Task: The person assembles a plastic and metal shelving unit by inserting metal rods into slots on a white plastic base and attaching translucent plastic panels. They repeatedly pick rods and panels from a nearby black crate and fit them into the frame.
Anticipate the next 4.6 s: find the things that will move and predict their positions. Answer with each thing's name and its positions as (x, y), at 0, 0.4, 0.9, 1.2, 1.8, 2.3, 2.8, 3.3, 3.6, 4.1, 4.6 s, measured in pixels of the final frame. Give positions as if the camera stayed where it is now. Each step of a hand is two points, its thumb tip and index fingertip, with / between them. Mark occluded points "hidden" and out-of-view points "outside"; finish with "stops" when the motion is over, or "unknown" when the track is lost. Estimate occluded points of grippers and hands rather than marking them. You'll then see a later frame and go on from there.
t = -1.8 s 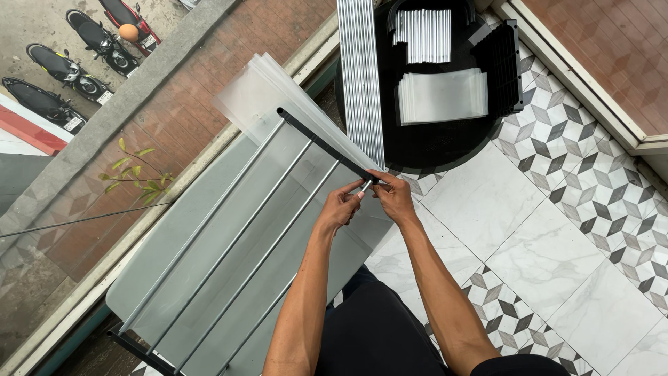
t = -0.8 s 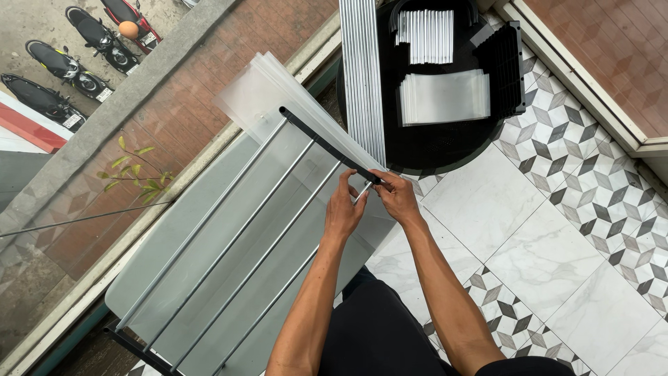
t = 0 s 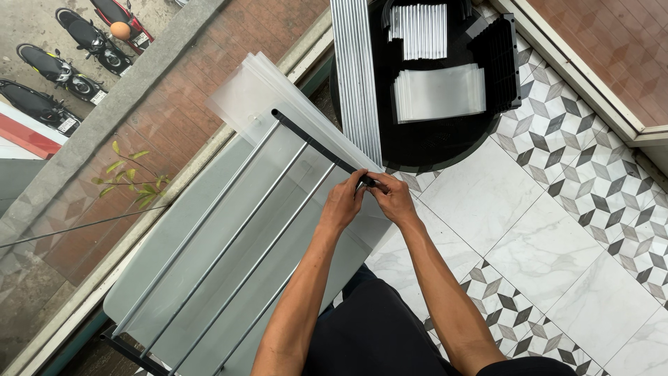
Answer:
metal rod shelf frame with black end brackets: (234, 253) (238, 254) (242, 254) (241, 254) (240, 253) (239, 250) (248, 249) (252, 250) (235, 264) (211, 276) (240, 260)
long translucent panel with oval holes: hidden hidden hidden hidden hidden hidden hidden (233, 231) (214, 242) (177, 248) (218, 241)
left hand: (365, 187)/(365, 168) (354, 203)/(352, 195) (356, 201)/(355, 195) (356, 202)/(355, 197) (356, 203)/(357, 198) (355, 207)/(355, 199) (183, 330)/(182, 319) (138, 374)/(170, 354) (139, 372)/outside outside (153, 372)/outside
right hand: (369, 186)/(364, 173) (368, 166)/(362, 172) (353, 151)/(355, 185) (352, 153)/(357, 185) (349, 155)/(361, 184) (379, 151)/(366, 168) (380, 169)/(375, 182) (368, 165)/(366, 189) (348, 184)/(357, 208) (341, 170)/(356, 193) (360, 158)/(364, 188)

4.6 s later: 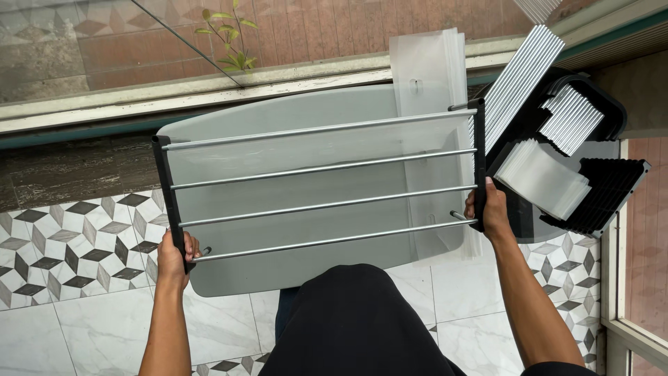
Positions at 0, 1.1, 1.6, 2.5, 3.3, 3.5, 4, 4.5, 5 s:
long translucent panel with oval holes: (324, 155) (319, 162) (321, 165) (325, 167) (326, 164) (327, 175) (326, 161) (326, 158) (319, 156)
left hand: (171, 227)/(184, 249) (175, 183)/(190, 198) (154, 182)/(166, 186) (140, 150)/(190, 157) (195, 163)/(179, 144) (187, 161)/(179, 147) (186, 174)/(167, 169) (190, 173)/(187, 175) (180, 160)/(180, 178)
right hand: (492, 176)/(471, 201) (471, 141)/(474, 158) (478, 116)/(470, 132) (481, 106)/(456, 119) (455, 122)/(445, 133) (460, 122)/(450, 134) (461, 125)/(457, 124) (459, 126)/(454, 124) (449, 123)/(465, 119)

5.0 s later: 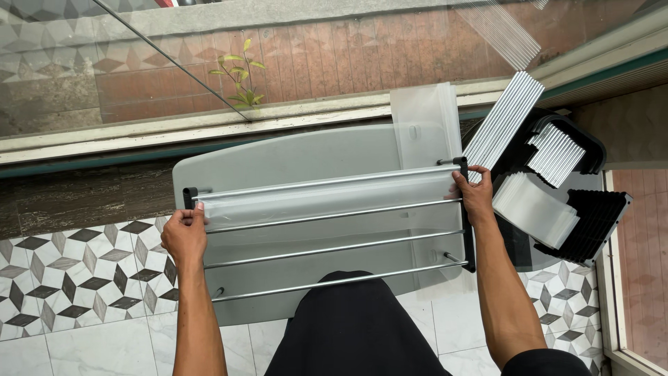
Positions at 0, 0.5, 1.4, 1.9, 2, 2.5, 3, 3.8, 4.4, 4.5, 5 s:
metal rod shelf frame with black end brackets: (334, 230) (332, 233) (338, 240) (338, 240) (338, 240) (338, 240) (333, 231) (319, 216) stops
long translucent panel with oval holes: (332, 200) (330, 202) (337, 220) (339, 224) (339, 223) (338, 222) (332, 216) (321, 202) stops
left hand: (202, 205)/(201, 220) (195, 210)/(186, 200) (206, 248)/(195, 229) (260, 228)/(249, 210) (295, 221)/(284, 196) (225, 269)/(204, 248) (201, 294)/(197, 282) (256, 338)/(252, 322) (342, 337)/(351, 336) (356, 345)/(363, 344) outside
right hand: (454, 172)/(468, 168) (454, 183)/(465, 177) (467, 210)/(469, 205) (426, 216)/(430, 199) (388, 218)/(390, 193) (444, 234)/(452, 210) (466, 251)/(470, 235) (474, 289)/(478, 275) outside outside outside

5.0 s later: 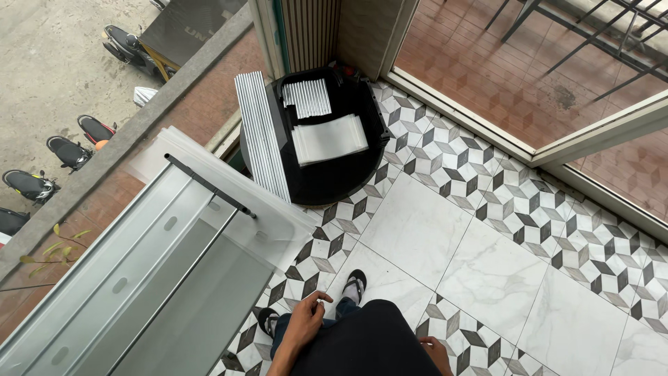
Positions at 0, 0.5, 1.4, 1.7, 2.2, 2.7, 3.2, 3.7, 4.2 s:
short translucent plastic panel: (330, 140) (330, 140) (330, 140) (346, 130) (342, 128) (367, 157) (325, 240) (337, 220) (350, 176)
left hand: (322, 304)/(329, 301) (357, 237)/(362, 235) (331, 148)/(321, 143) (327, 145)/(313, 143) (322, 137)/(318, 135) (348, 177)/(353, 169) (287, 274)/(278, 272) (307, 254)/(302, 252) (323, 190)/(323, 191)
right hand: (415, 333)/(412, 331) (433, 248)/(425, 248) (383, 131)/(386, 128) (377, 130)/(380, 128) (371, 137)/(372, 137) (381, 141)/(364, 115) (368, 226)/(365, 228) (375, 189)/(371, 187) (382, 157)/(379, 155)

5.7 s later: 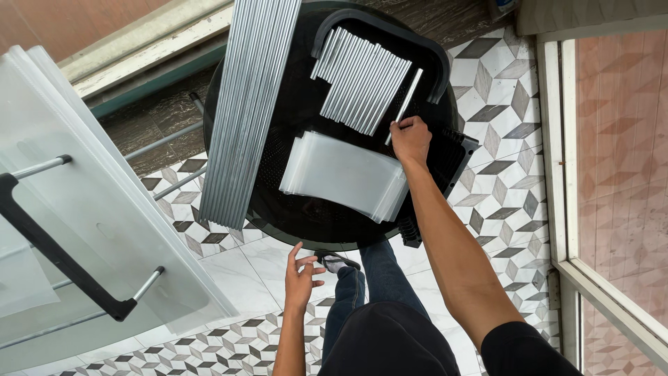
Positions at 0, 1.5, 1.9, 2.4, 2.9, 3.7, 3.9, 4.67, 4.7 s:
short metal rod: (404, 106) (131, 368) (123, 352) (119, 341) (58, 374) (88, 357) (90, 356) (42, 363) (42, 363)
left hand: (307, 264)/(300, 244) outside outside/(106, 364) (73, 347)/(100, 345) outside (26, 349)/(42, 338) (21, 351)/(37, 338) outside outside
right hand: (392, 123)/(399, 127) outside outside outside outside outside outside (245, 321)/(249, 313) (259, 308)/(262, 301)

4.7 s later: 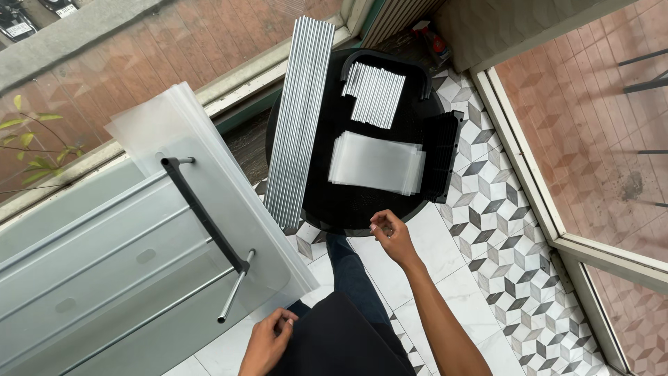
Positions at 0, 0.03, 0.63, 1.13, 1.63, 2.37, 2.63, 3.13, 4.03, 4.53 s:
short translucent plastic panel: (378, 163) (378, 163) (378, 163) (378, 163) (378, 163) (378, 163) (376, 162) (375, 160) (370, 220) (369, 247)
short metal rod: hidden hidden (404, 82) (412, 85) (388, 142) (325, 279) (318, 290) (318, 293) (359, 282) (325, 321)
left hand: (291, 318)/(294, 317) (302, 316)/(305, 314) (346, 263)/(351, 265) (353, 267)/(359, 266) (359, 227)/(358, 221) (333, 278)/(339, 279) (327, 291)/(332, 290) (325, 295)/(331, 296) (362, 283)/(365, 270) (329, 321)/(344, 308)
right hand: (372, 226)/(372, 222) (376, 219)/(376, 215) (399, 108)/(402, 111) (408, 103)/(413, 105) (388, 163)/(389, 160) (419, 155)/(430, 151) (411, 161)/(423, 158) (403, 157)/(418, 150) (404, 218)/(400, 205) (422, 279)/(419, 259)

